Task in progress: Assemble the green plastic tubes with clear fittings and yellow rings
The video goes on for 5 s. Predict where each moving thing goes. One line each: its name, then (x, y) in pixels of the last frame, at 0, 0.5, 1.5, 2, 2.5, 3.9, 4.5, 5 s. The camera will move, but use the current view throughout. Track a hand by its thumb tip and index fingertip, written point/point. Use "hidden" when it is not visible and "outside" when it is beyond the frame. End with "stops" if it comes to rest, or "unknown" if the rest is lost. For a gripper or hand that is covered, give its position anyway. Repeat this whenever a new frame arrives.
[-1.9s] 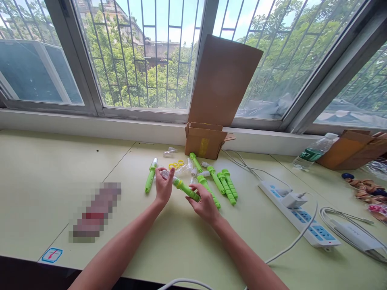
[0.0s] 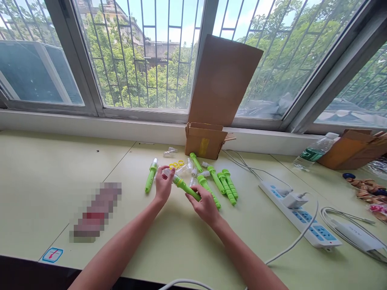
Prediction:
left hand: (175, 170)/(171, 169) (174, 170)/(173, 168) (179, 172)/(174, 169) (180, 172)/(176, 169) (181, 174)/(176, 170) (179, 172)/(181, 170) stops
right hand: (188, 195)/(189, 193) (188, 191)/(189, 200) (185, 192)/(183, 201) (185, 195)/(188, 198) (182, 197)/(186, 203) (185, 192)/(185, 198) (189, 191)/(185, 192) (188, 193)/(186, 190)

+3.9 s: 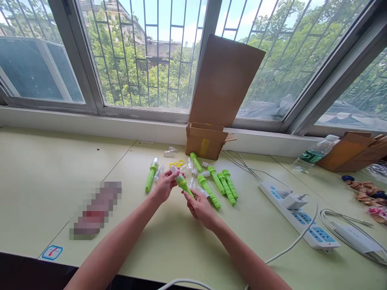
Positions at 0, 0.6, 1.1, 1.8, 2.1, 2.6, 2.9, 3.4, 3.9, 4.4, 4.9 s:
green tube with clear fitting: (184, 184) (187, 183) (185, 185) (187, 190) (187, 191) (187, 185) (185, 186) (180, 183) (139, 173) (141, 177) (143, 176)
left hand: (180, 171)/(181, 170) (180, 172)/(182, 170) (180, 172)/(181, 172) (180, 171)/(182, 171) (180, 171)/(182, 168) (181, 171)/(182, 172) (181, 172)/(182, 172) (175, 161)/(176, 163) (146, 155)/(140, 154) (152, 162)/(146, 160) (151, 162)/(147, 161)
right hand: (185, 192)/(184, 197) (189, 190)/(185, 192) (188, 193)/(186, 189) (189, 190)/(183, 194) (188, 190)/(182, 193) (189, 192)/(187, 185) (187, 191)/(182, 189) stops

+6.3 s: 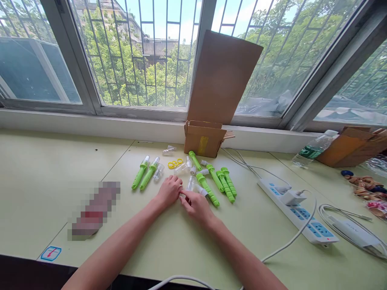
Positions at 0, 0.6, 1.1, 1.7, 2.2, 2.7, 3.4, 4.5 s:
green plastic tube: (208, 189) (208, 189) (205, 186) (204, 185) (205, 183) (207, 176) (208, 176) (198, 181)
right hand: (183, 198)/(179, 196) (183, 198)/(179, 196) (203, 183)/(201, 178) (200, 186)/(200, 187) (200, 186)/(201, 189) (204, 182)/(202, 176) (204, 182)/(202, 171) (194, 189)/(202, 173)

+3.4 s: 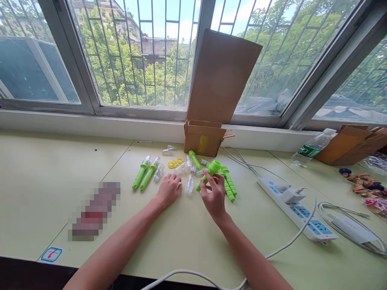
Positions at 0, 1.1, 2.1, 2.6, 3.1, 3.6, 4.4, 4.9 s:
green plastic tube: (208, 175) (198, 180) (197, 179) stops
yellow ring: (171, 166) (171, 166) (171, 166) (171, 166) (171, 166) (171, 166) (175, 169) (179, 175)
left hand: (180, 185)/(180, 184) (180, 185)/(180, 184) (182, 176)/(177, 167) (182, 177)/(176, 169) (182, 178)/(176, 169) (181, 177)/(176, 169) (176, 176)/(179, 170) (180, 179)/(180, 179)
right hand: (204, 181)/(202, 170) (195, 188)/(202, 173) stops

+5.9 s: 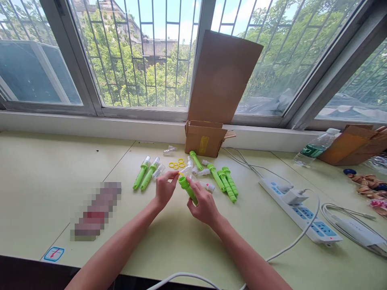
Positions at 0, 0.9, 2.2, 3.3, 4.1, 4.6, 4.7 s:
yellow ring: (181, 175) (178, 175) (185, 181) (186, 182) (188, 180) stops
left hand: (179, 176)/(180, 173) (183, 175)/(184, 178) (190, 187)/(194, 178) (190, 186)/(185, 184) stops
right hand: (193, 201)/(186, 177) (195, 197)/(187, 178) (192, 192)/(192, 174) stops

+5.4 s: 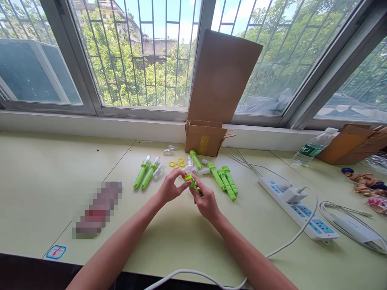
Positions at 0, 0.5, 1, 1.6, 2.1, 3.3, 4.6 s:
green plastic tube: (193, 184) (193, 184) (193, 184) (193, 189) (196, 198) (197, 198) (192, 188)

